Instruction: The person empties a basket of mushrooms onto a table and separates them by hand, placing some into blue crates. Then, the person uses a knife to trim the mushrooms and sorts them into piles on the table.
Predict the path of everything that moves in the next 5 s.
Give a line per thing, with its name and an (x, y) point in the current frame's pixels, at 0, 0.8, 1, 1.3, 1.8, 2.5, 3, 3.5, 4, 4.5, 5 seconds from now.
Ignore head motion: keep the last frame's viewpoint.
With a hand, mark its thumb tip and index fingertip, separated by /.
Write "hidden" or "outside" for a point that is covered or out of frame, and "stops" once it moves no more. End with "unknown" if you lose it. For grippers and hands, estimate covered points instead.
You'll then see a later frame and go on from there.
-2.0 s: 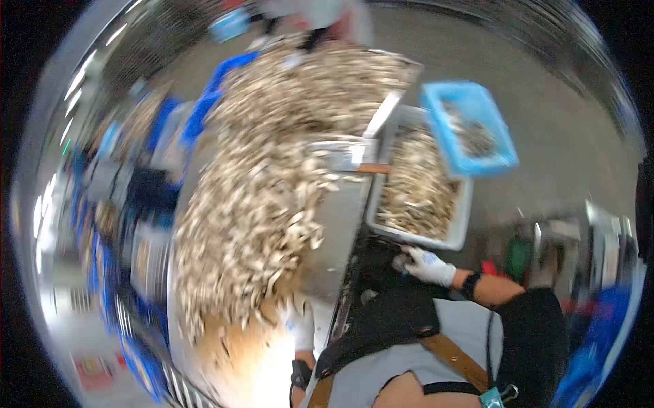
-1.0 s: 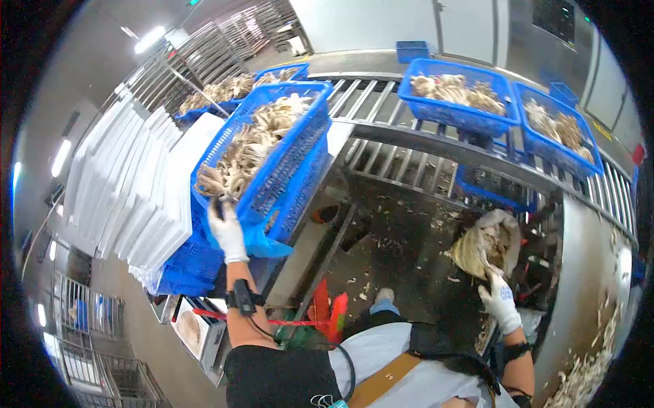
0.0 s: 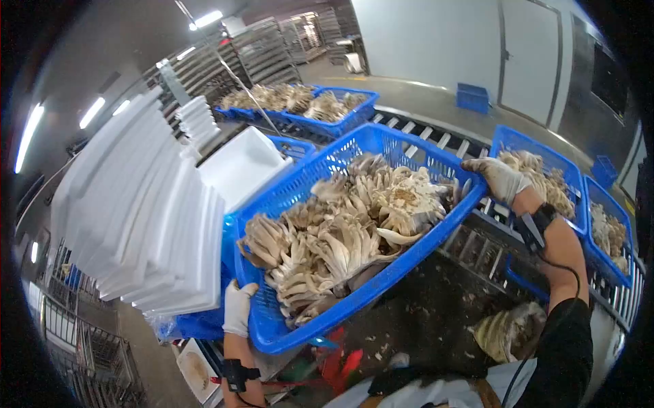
blue plastic basket: (349, 235) (566, 362) hidden hidden hidden hidden hidden hidden (530, 361) (475, 278) (466, 242)
left hand: (256, 286)/(253, 276) (604, 260)/(597, 266) unknown

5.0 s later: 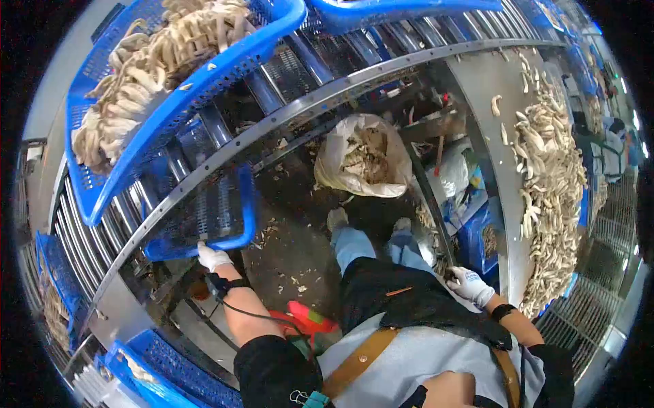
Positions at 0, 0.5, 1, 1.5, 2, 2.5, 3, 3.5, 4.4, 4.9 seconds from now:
blue plastic basket: (199, 199) (220, 182) hidden hidden hidden hidden hidden hidden hidden hidden
mushroom cluster: hidden hidden hidden (551, 221) (542, 227) (527, 272) hidden hidden hidden hidden
mushroom cluster: hidden hidden hidden hidden hidden hidden hidden (555, 249) (553, 266) hidden
left hand: (205, 240)/(204, 239) (243, 224)/(236, 213) (459, 209)/(450, 194) (543, 232)/(546, 214) (528, 234)/(530, 220) (526, 269)/(534, 251) (555, 256)/(561, 244) (552, 261)/(551, 249) (553, 268)/(548, 271) (557, 228)/(549, 218)
right hand: (448, 282)/(449, 269) (446, 265)/(446, 251) (490, 283)/(491, 274) (549, 231)/(556, 221) (544, 247)/(547, 237) (526, 270)/(526, 258) (542, 279)/(535, 273) (526, 302)/(522, 300) (551, 278)/(550, 273) (560, 247)/(558, 239)

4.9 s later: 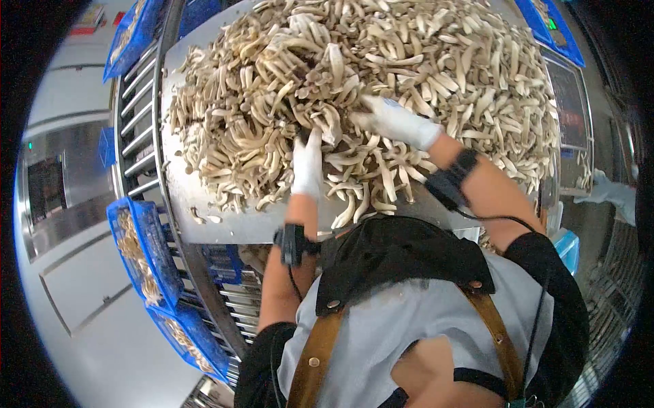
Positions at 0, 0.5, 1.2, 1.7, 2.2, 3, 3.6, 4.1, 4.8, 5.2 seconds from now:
mushroom cluster: (325, 117) (365, 144) (372, 157) hidden hidden hidden hidden hidden hidden hidden
mushroom cluster: hidden hidden hidden hidden (365, 156) (379, 162) (358, 162) hidden hidden hidden
mushroom cluster: hidden hidden hidden hidden hidden hidden hidden (323, 93) (321, 82) (371, 109)
left hand: (324, 130)/(316, 129) (376, 159)/(381, 153) (363, 156)/(367, 151) (339, 178)/(324, 145) (360, 170)/(355, 145) (380, 181)/(377, 162) (367, 174)/(376, 170) (328, 144)/(325, 129) (326, 107)/(307, 91) (377, 146)/(367, 106)
right hand: (360, 132)/(362, 112) (378, 148)/(379, 123) (389, 152)/(390, 128) (407, 135)/(416, 96) (390, 159)/(395, 136) (378, 167)/(373, 153) (362, 164)/(363, 156) (360, 157)/(362, 124) (337, 87)/(336, 61) (372, 117)/(365, 92)

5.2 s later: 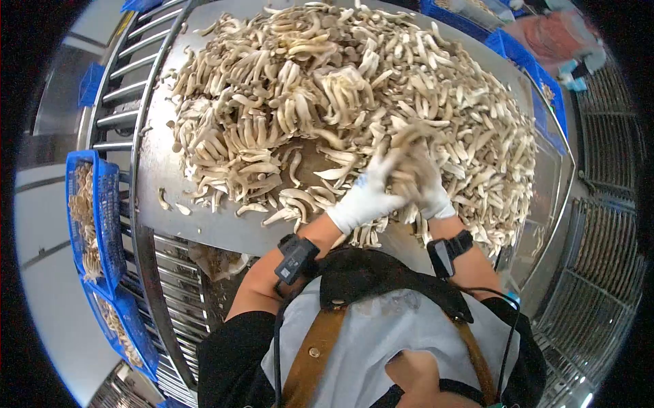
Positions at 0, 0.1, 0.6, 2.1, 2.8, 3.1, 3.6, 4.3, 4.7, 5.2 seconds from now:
mushroom cluster: (409, 163) (420, 188) (412, 206) (426, 247) (429, 244) (414, 263) hidden hidden hidden hidden
left hand: (402, 197)/(406, 159) (408, 214)/(418, 175) (414, 229)/(412, 201) (412, 238)/(407, 230) (434, 261)/(432, 244) (426, 267)/(428, 252) (393, 217)/(381, 207) (388, 217)/(380, 202) (382, 232)/(367, 205) (439, 241)/(437, 216)
right hand: (404, 170)/(403, 143) (415, 179)/(407, 161) (422, 202)/(414, 186) (448, 249)/(444, 226) (433, 226)/(429, 207) (457, 222)/(469, 200) (407, 231)/(414, 210) (462, 225)/(465, 206) (467, 215)/(473, 198) (458, 226)/(458, 212)

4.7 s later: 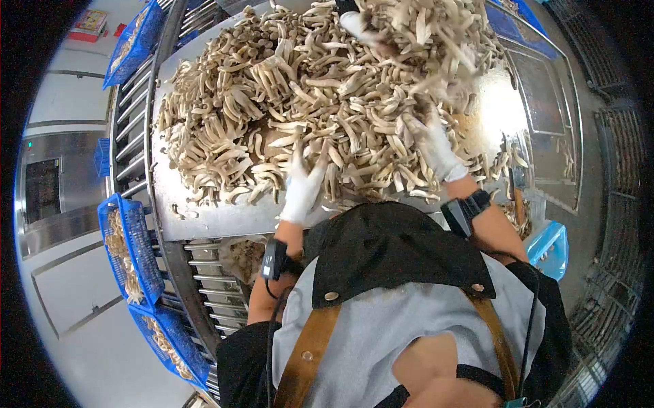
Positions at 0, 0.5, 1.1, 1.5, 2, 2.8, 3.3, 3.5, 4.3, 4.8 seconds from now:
left hand: (325, 165)/(305, 146) (404, 161)/(394, 138) (356, 82)/(349, 74) (362, 84)/(349, 70) (352, 85)/(346, 80) (332, 161)/(315, 141) (345, 214)/(317, 187) (353, 150)/(337, 124) (340, 129)/(309, 101) (372, 188)/(363, 153)
right hand: (412, 118)/(415, 100) (433, 145)/(428, 131) (395, 89)/(394, 70) (430, 71)/(435, 59) (439, 148)/(445, 128) (391, 182)/(381, 174) (411, 201)/(399, 197) (387, 196)/(375, 196) (374, 104)/(386, 73) (424, 195)/(426, 173)

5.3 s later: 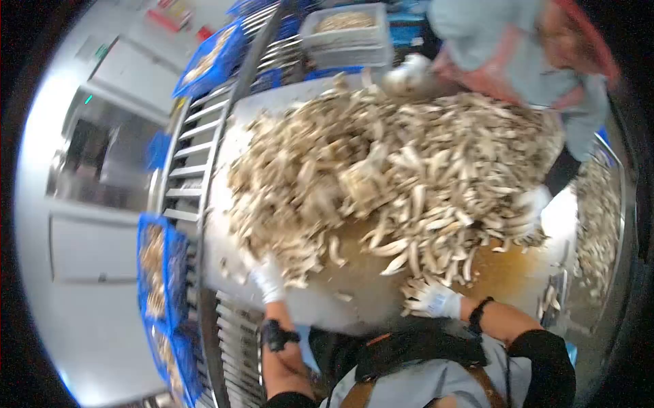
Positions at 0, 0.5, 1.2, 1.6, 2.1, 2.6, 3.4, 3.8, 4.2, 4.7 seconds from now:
mushroom cluster: hidden hidden (383, 260) (406, 291) (420, 296) (403, 305) (428, 316) (451, 287) (442, 291) (410, 295)
left hand: (270, 244)/(248, 240) (305, 237)/(299, 222) (385, 287)/(373, 252) (406, 328)/(402, 287) (410, 326)/(407, 308) (405, 324)/(407, 302) (406, 332)/(408, 323) (394, 309)/(392, 289) (409, 317)/(422, 304) (410, 319)/(410, 288)
right hand: (413, 312)/(408, 304) (408, 257)/(408, 244) (390, 268)/(404, 226) (411, 299)/(413, 270) (423, 297)/(422, 274) (421, 307)/(420, 297) (419, 326)/(421, 316) (443, 292)/(472, 257) (456, 302)/(453, 277) (435, 312)/(435, 289)

